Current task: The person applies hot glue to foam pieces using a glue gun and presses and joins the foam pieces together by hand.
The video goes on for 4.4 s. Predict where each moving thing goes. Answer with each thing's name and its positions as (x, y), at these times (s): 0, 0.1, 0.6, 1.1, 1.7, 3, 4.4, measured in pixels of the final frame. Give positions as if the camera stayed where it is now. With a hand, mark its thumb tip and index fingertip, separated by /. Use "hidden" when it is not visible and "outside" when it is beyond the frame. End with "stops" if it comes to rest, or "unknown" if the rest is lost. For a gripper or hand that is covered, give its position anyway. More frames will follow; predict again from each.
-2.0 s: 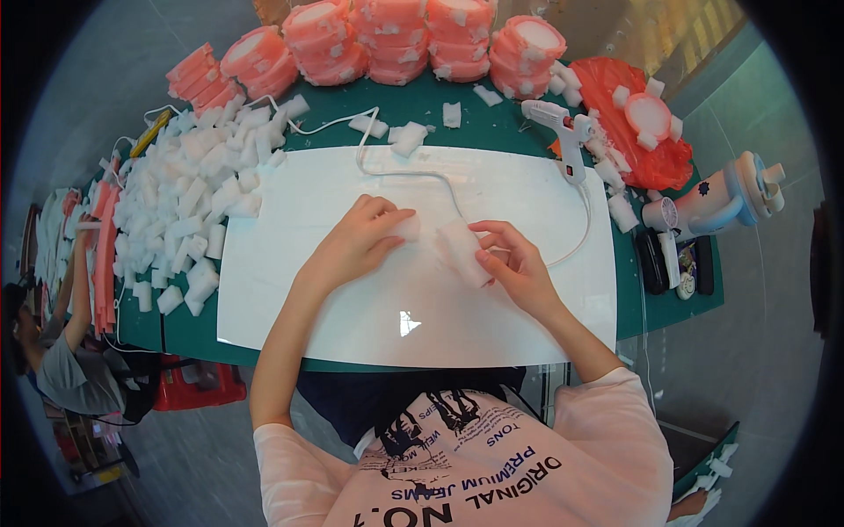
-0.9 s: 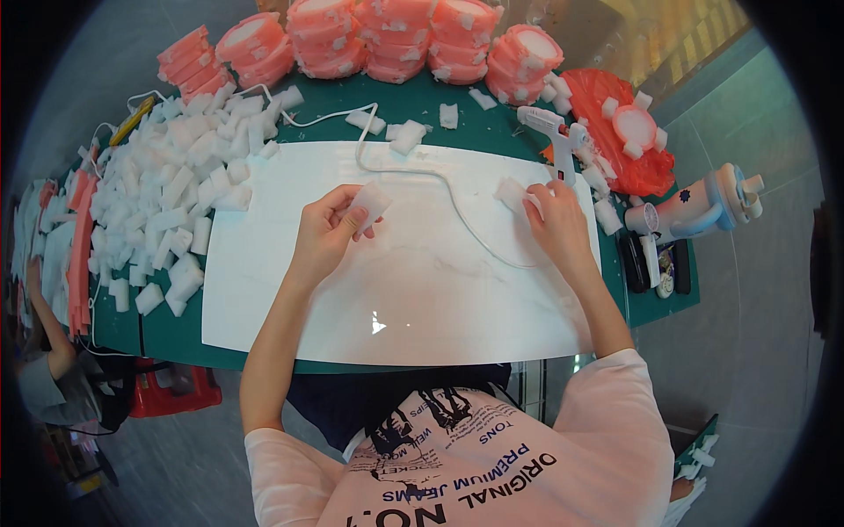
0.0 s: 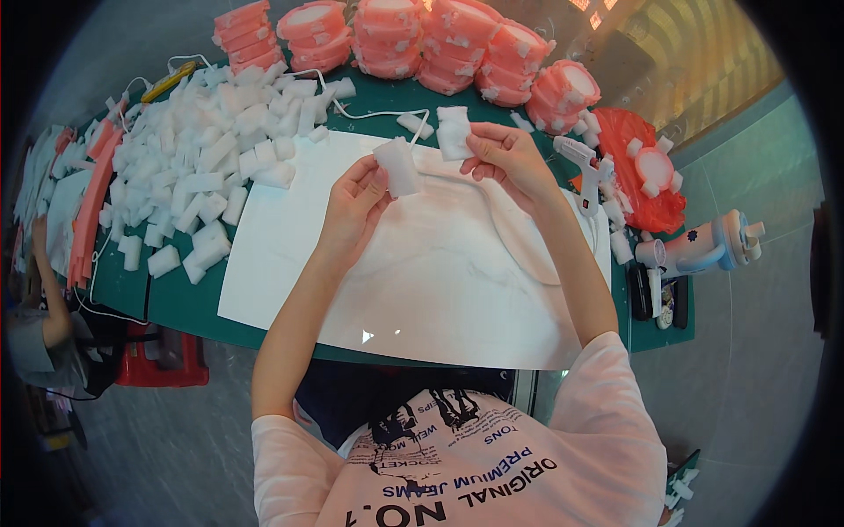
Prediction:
white foam piece: (397, 167) (394, 168) (366, 169) (360, 171) (373, 171) (351, 172) (358, 172)
white foam piece: (454, 133) (445, 138) (412, 184) (415, 213) stops
thin white foam piece: (461, 140) (461, 140) (461, 140) (447, 138) (439, 136) hidden hidden
white foam piece: (414, 125) (414, 125) (414, 125) (414, 125) (414, 125) (414, 125) (377, 159)
left hand: (381, 166)/(390, 152) (381, 168)/(388, 147) (354, 156)/(358, 139) (350, 153)/(354, 138) (365, 156)/(372, 140) (318, 147)/(344, 147) (357, 149)/(365, 132)
right hand: (468, 141)/(457, 130) (458, 149)/(455, 129) (425, 200)/(435, 191) (456, 149)/(448, 143) (463, 133)/(439, 128) outside (383, 165)/(378, 136)

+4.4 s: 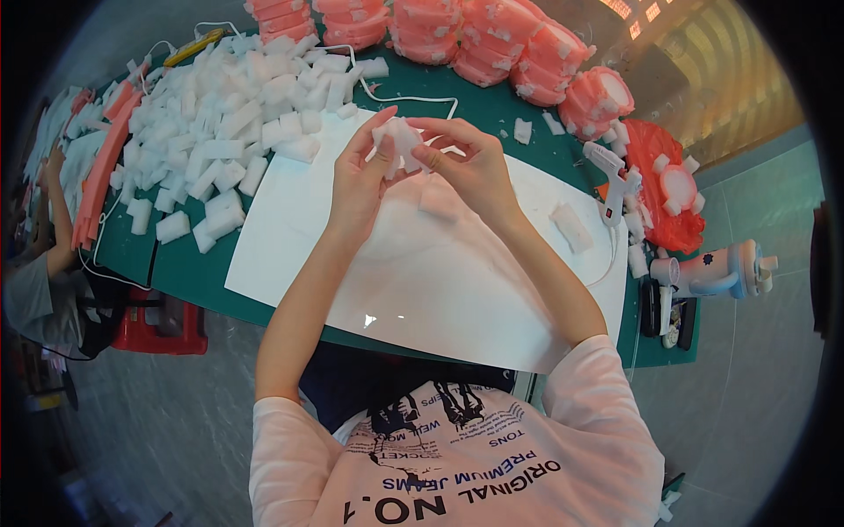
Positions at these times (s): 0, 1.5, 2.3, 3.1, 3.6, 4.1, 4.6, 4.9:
white foam piece: (388, 153) (370, 213) (356, 212) (357, 215) (360, 212) (376, 213) (388, 222) (394, 231)
white foam piece: (407, 142) (373, 160) (367, 159) (369, 160) (369, 159) (376, 159) (418, 162) (425, 168)
flat white foam scrap: (553, 123) (553, 123) (553, 123) (652, 237) hidden hidden hidden hidden
white foam piece: (637, 261) (637, 261) (637, 261) (637, 261) (637, 261) (641, 267) (527, 196) (445, 173)
left hand: (390, 129)/(398, 113) (363, 136)/(384, 132) (359, 135)/(378, 131) (360, 136)/(378, 133) (362, 135)/(380, 132) (360, 139)/(386, 129) (402, 140)/(414, 136) (428, 160)/(429, 152)
right hand: (415, 149)/(412, 119) (508, 124)/(525, 106) (515, 116)/(515, 114) (663, 232)/(668, 230) (665, 241)/(673, 227) (636, 271)/(640, 261) (516, 200)/(508, 148) (439, 171)/(435, 125)

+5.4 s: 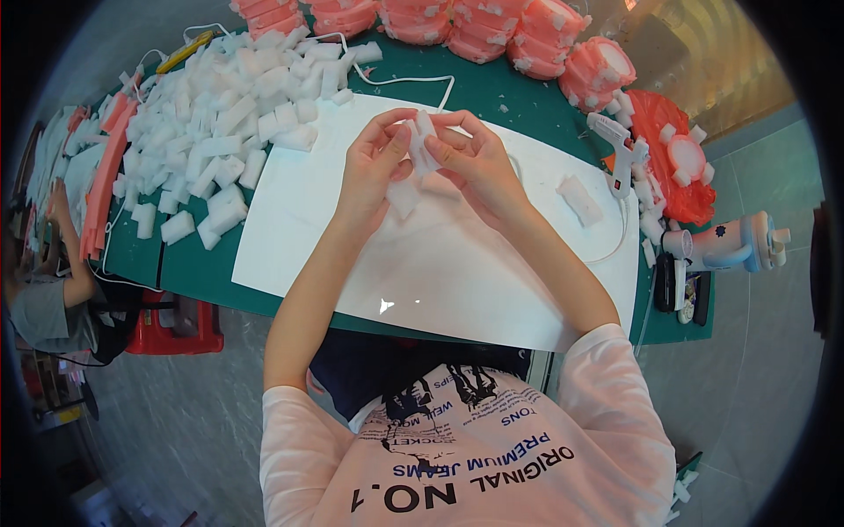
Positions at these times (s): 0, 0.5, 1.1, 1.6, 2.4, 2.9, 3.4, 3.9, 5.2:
white foam piece: (401, 198) (397, 189) (389, 171) (434, 146) (431, 143) (423, 147) (427, 152) (421, 173) (438, 259)
white foam piece: (414, 145) (405, 141) (408, 142) (410, 143) (403, 146) (397, 140) (407, 151) (407, 165) hidden
white foam piece: (426, 142) (415, 140) (419, 142) (423, 145) (416, 143) (410, 145) (418, 151) (413, 168) hidden
left hand: (407, 125)/(413, 115) (375, 111)/(403, 112) (328, 119)/(375, 109) (436, 152)/(431, 109) (430, 155)/(433, 126) (387, 134)/(429, 109) (434, 162)/(431, 134) (450, 180)/(444, 158) (428, 271)/(432, 243)
right hand: (426, 138)/(421, 126) (422, 146)/(411, 125) (405, 171)/(394, 155) (454, 148)/(435, 130) (443, 168)/(433, 130) (428, 175)/(425, 130) (426, 182)/(425, 151) (438, 202)/(434, 171) (454, 270)/(460, 252)

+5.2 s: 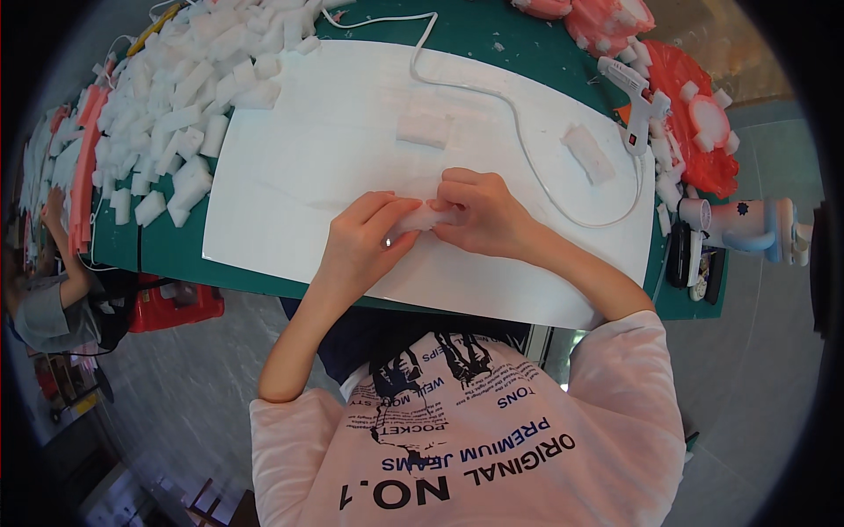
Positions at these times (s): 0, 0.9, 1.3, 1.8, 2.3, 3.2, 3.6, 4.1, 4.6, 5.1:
white hot glue gun: (636, 95) (636, 95) (636, 95) (636, 95) (633, 88) (536, 169) (551, 165) (527, 178) (538, 176) (578, 165)
long white foam block: (588, 154) (547, 165) (526, 73) (511, 46) stops
white foam piece: (419, 219) (449, 179) (447, 177) (442, 181) (442, 181) (439, 179) (439, 180) (431, 179) stops
white foam piece: hidden hidden hidden (344, 152) (395, 191) (413, 190) (411, 191) (411, 190) (411, 189) (401, 191)
left hand: (409, 232)/(412, 200) (435, 195)/(449, 166) (439, 191)/(448, 161) (364, 161)/(362, 120) (418, 208)/(408, 166) (436, 198)/(422, 172) (434, 197)/(418, 174) (435, 196)/(416, 173) (432, 195)/(415, 173) (423, 195)/(406, 174)
right hand: (440, 230)/(445, 210) (535, 167)/(543, 132) (535, 91)/(530, 53) (638, 155)/(650, 169) (615, 111)/(624, 100) (537, 219)/(540, 192) (550, 211)/(556, 181) (544, 233)/(537, 208) (551, 230)/(553, 201) (582, 217)/(577, 178)

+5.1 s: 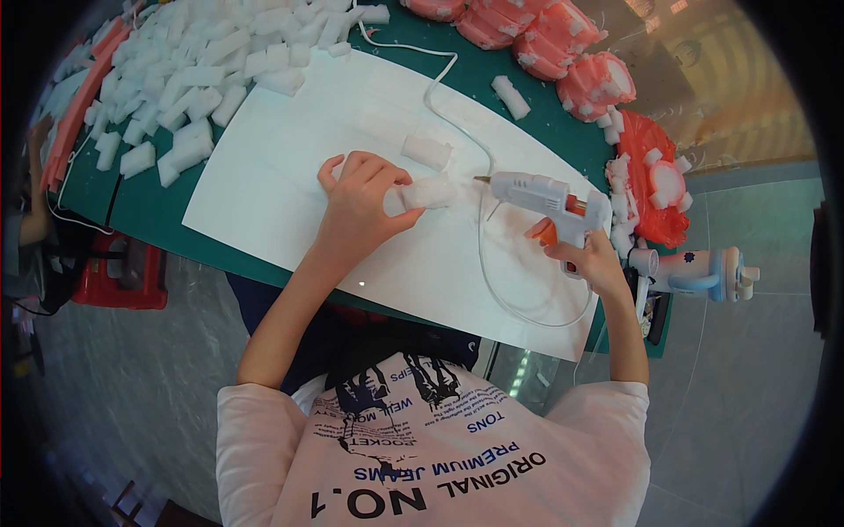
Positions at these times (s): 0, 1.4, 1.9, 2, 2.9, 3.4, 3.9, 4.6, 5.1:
white hot glue gun: (554, 203) (595, 185) (597, 185) (597, 186) (538, 204) (507, 187) (532, 196) (514, 195) (525, 189)
white foam piece: (394, 202) (402, 222) (386, 192) (382, 191) (367, 136) (409, 259) stops
left hand: (412, 210)/(403, 187) (397, 244)/(393, 212) (403, 206)/(397, 176) (400, 202)/(393, 173) (349, 170)/(361, 152) (383, 272)/(396, 246) (392, 271)/(396, 245) (393, 272)/(395, 245) unknown
right hand: (548, 249)/(547, 216) (564, 217)/(563, 190) (568, 212)/(569, 187) (568, 212)/(568, 188) (521, 249)/(517, 229) (495, 233)/(495, 224) (526, 241)/(523, 222) (517, 244)/(515, 234) (531, 240)/(521, 212)

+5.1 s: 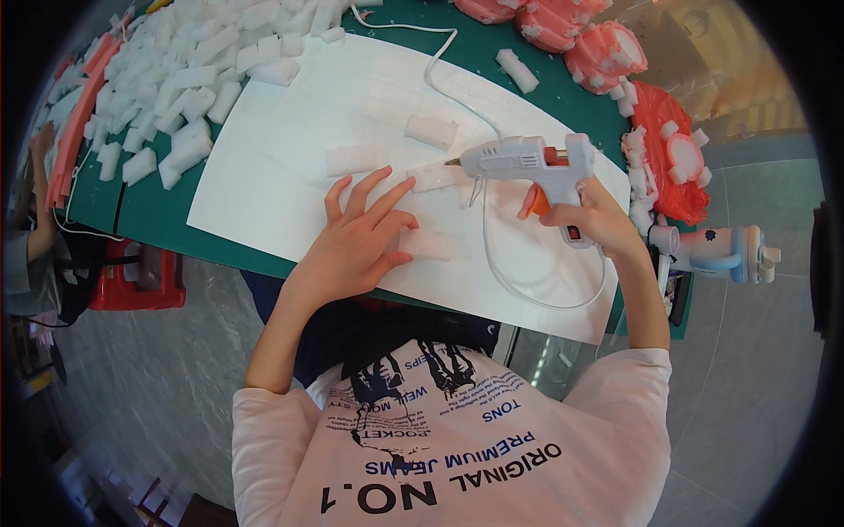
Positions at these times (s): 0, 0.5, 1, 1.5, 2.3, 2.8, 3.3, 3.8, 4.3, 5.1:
white hot glue gun: (537, 165) (548, 170) (622, 152) (622, 141) (619, 130) stops
white foam piece: (432, 177) (433, 175) (430, 176) (439, 172) (438, 172) (439, 170) (435, 164) (433, 168) (444, 164) (421, 162)
white foam piece: (426, 244) (426, 243) (395, 191) (396, 183) (394, 183) (393, 182) (393, 173) (352, 149) hidden hidden
right hand: (546, 219)/(534, 190) (558, 219)/(549, 197) (599, 182)/(604, 162) (599, 159)/(603, 146) (599, 190)/(610, 176) (464, 187)/(459, 157) (462, 179)/(457, 155) (491, 174)/(485, 136) (503, 143)/(499, 127) (453, 170)/(442, 160)

